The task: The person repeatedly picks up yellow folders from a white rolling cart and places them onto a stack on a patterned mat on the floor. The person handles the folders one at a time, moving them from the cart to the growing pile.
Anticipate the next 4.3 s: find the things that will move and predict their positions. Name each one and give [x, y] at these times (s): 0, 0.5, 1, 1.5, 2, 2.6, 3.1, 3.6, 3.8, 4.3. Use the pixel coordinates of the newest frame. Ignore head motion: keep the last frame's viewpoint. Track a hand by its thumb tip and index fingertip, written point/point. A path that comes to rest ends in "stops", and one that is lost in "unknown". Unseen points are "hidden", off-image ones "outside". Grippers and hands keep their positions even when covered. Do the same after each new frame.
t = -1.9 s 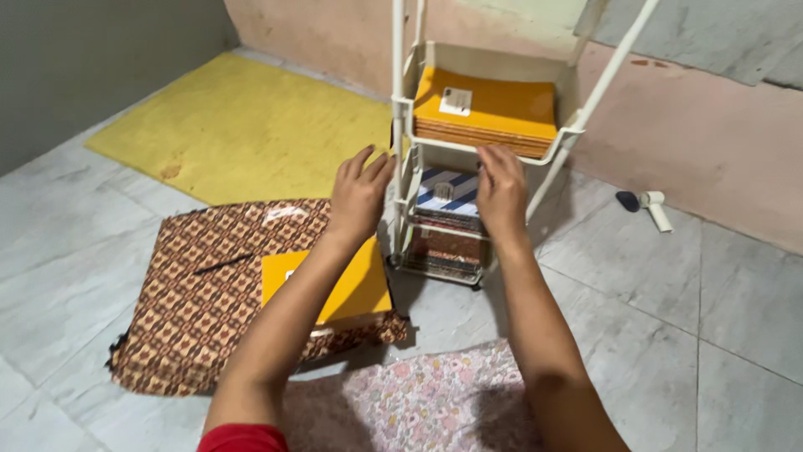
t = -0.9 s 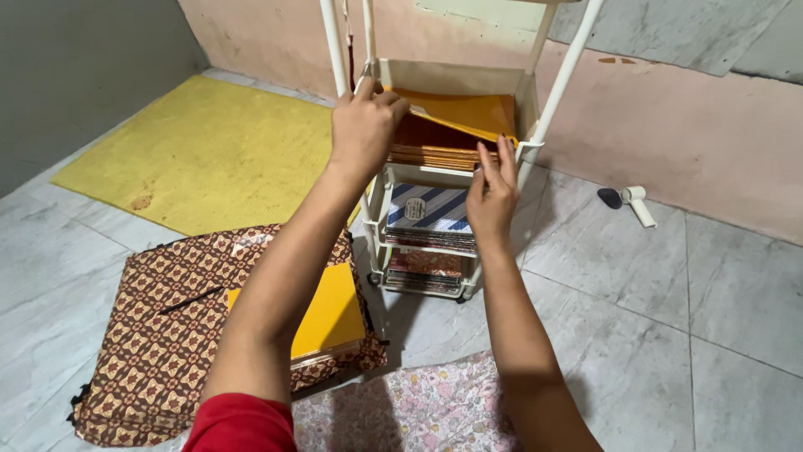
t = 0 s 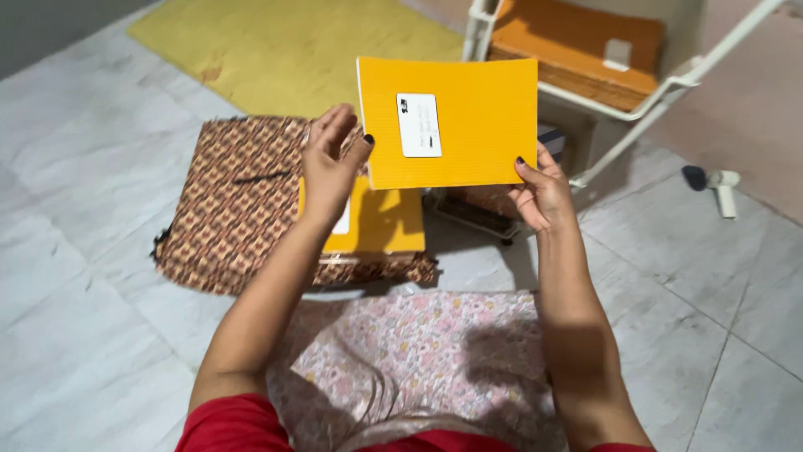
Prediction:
yellow folder with large white label: [449, 123] [358, 194] [355, 212] [354, 214] [355, 214] [354, 213] [363, 228] stops
orange folder with rounded white label: [577, 44] [577, 44] [577, 44] [577, 44] [577, 44] [577, 44] [577, 44] [577, 44] [577, 44] [593, 25]
left hand: [367, 147]/[354, 117] [290, 207]/[292, 189] [289, 220]/[292, 205] [290, 224]/[292, 209] [295, 224]/[291, 221] [292, 224]/[288, 220] [400, 157]/[407, 138] [506, 52]/[538, 12] [513, 57]/[515, 52] [540, 19]/[550, 8]
right hand: [519, 162]/[521, 137] [429, 215]/[427, 200] [421, 235]/[421, 219] [420, 234]/[419, 220] [419, 235]/[420, 222] [418, 235]/[419, 223] [481, 151]/[481, 135] [605, 99]/[610, 68] stops

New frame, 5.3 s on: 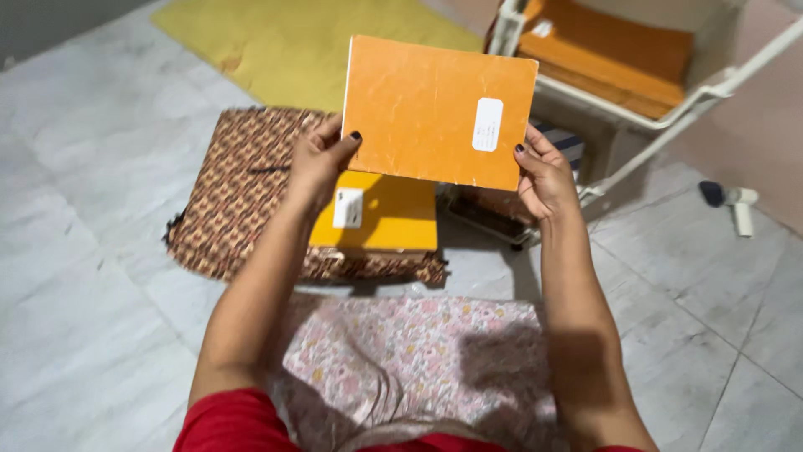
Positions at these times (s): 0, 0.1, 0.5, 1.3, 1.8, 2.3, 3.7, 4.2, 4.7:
orange folder with rounded white label: [439, 113] [414, 130] [368, 191] [365, 202] [364, 204] [364, 205] [376, 223] stops
orange folder with small white label: [606, 48] [606, 48] [606, 48] [606, 48] [606, 48] [606, 48] [606, 48] [601, 44] [635, 32]
left hand: [357, 140]/[354, 119] [334, 151]/[341, 144] [303, 197]/[304, 192] [301, 214]/[298, 210] [306, 215]/[299, 206] [304, 218]/[302, 207] [547, 66]/[570, 37] [542, 64]/[549, 67] [567, 36]/[593, 18]
right hand: [518, 152]/[515, 125] [491, 166]/[487, 142] [436, 206]/[435, 196] [430, 217]/[432, 204] [428, 218]/[430, 206] [429, 221]/[432, 206] [634, 119]/[645, 91] [621, 121]/[633, 95] [668, 106]/[652, 89]

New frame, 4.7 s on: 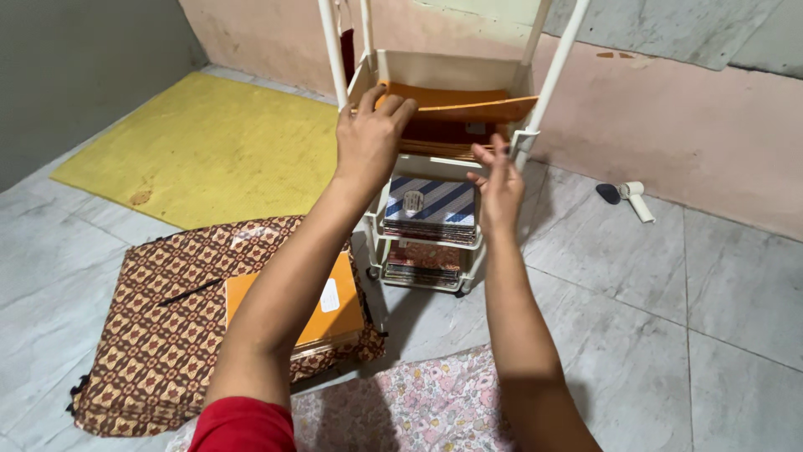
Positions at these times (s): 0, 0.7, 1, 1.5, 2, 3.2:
orange folder with small white label: [449, 104] [401, 183] [336, 227] [297, 281] [294, 293] [297, 296]
left hand: [395, 120]/[410, 103] [320, 215]/[307, 183] [259, 255]/[258, 235] [231, 316]/[231, 294] [228, 335]/[228, 308] [233, 335]/[228, 313]
right hand: [501, 151]/[489, 139] [468, 190]/[458, 175] [404, 235]/[395, 219] [365, 281]/[360, 261] [363, 295]/[356, 271] [363, 298]/[360, 278]

